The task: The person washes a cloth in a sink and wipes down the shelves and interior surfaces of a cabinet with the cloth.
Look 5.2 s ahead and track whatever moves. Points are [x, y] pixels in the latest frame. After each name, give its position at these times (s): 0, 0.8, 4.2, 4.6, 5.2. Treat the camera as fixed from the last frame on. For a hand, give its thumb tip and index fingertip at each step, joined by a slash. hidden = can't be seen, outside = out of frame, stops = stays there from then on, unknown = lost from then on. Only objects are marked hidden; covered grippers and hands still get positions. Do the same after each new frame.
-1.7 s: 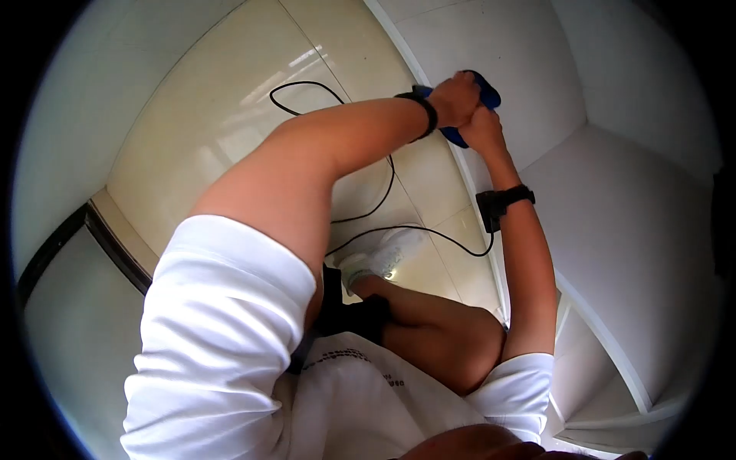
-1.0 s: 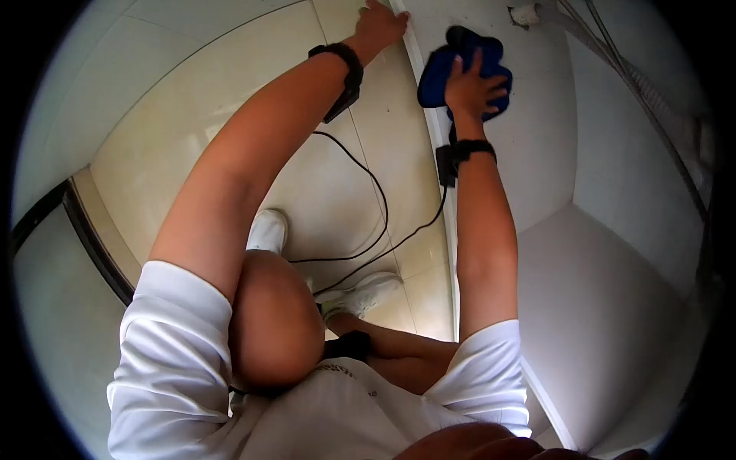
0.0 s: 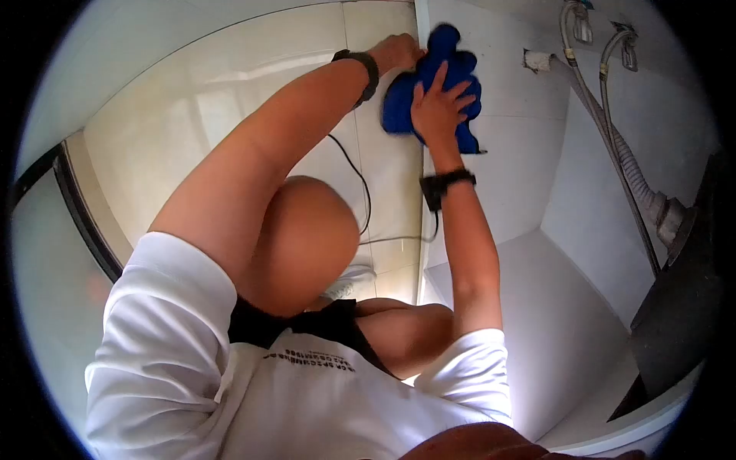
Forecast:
blue cleaning cloth: [435, 92] [443, 48] hidden [442, 168] [402, 38]
left hand: [423, 56]/[415, 51] [414, 72]/[439, 52] unknown
right hand: [422, 73]/[452, 55] [448, 28]/[479, 34] unknown

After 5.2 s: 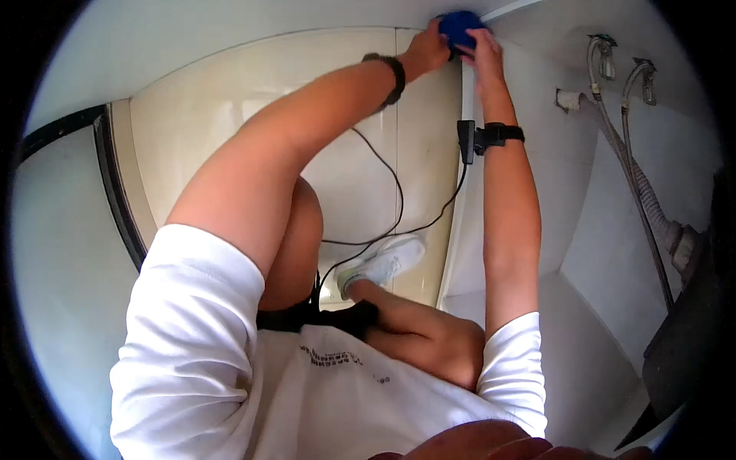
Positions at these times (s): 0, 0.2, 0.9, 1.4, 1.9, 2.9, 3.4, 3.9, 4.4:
blue cleaning cloth: [461, 31] [520, 65] [507, 68] [518, 49] [559, 68] [581, 119] [485, 136] [483, 163] [480, 192]
left hand: [456, 34]/[451, 13] [489, 89]/[505, 77] [459, 87]/[477, 72] [457, 82]/[482, 71] [457, 86]/[479, 73] [455, 92]/[466, 80] [467, 102]/[464, 95] unknown
right hand: [477, 24]/[479, 23] [553, 80]/[561, 83] [495, 73]/[501, 57] [510, 59]/[517, 48] [549, 58]/[561, 62] [583, 129]/[585, 115] [504, 156]/[495, 141] unknown

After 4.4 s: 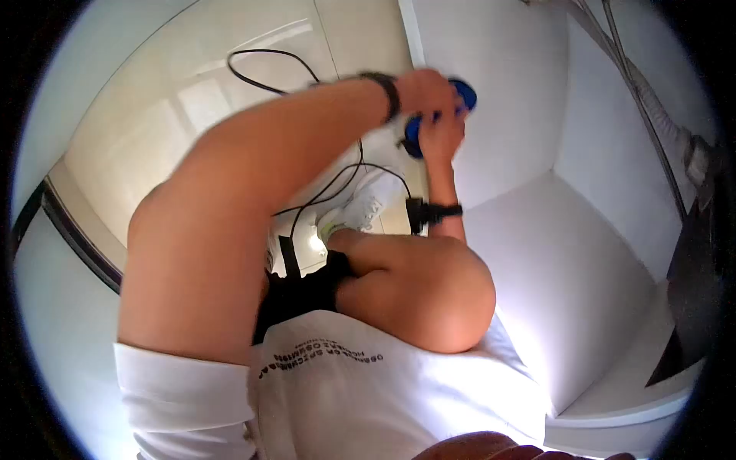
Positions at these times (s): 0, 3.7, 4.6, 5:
blue cleaning cloth: [439, 113] [447, 101] [462, 121] [445, 173]
left hand: [435, 101]/[452, 98] [479, 98]/[469, 76] [445, 89]/[464, 94] [426, 153]/[445, 161]
right hand: [428, 102]/[447, 87] [458, 72]/[471, 71] [440, 155]/[449, 154] [433, 202]/[443, 201]

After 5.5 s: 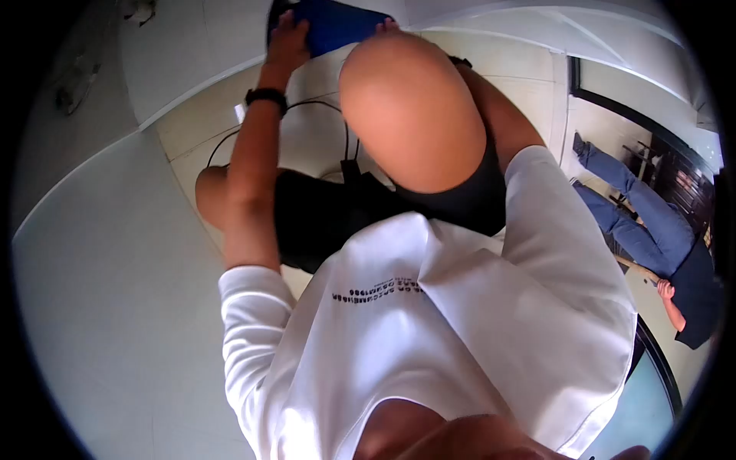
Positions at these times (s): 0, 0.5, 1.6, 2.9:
blue cleaning cloth: [328, 25] [274, 33] [242, 43] [217, 57]
left hand: [313, 36]/[315, 20] [249, 48]/[237, 37] [239, 66]/[216, 48] [214, 54]/[200, 54]
right hand: [396, 47]/[387, 30] [325, 54]/[318, 17] [313, 46]/[298, 26] [367, 36]/[352, 25]

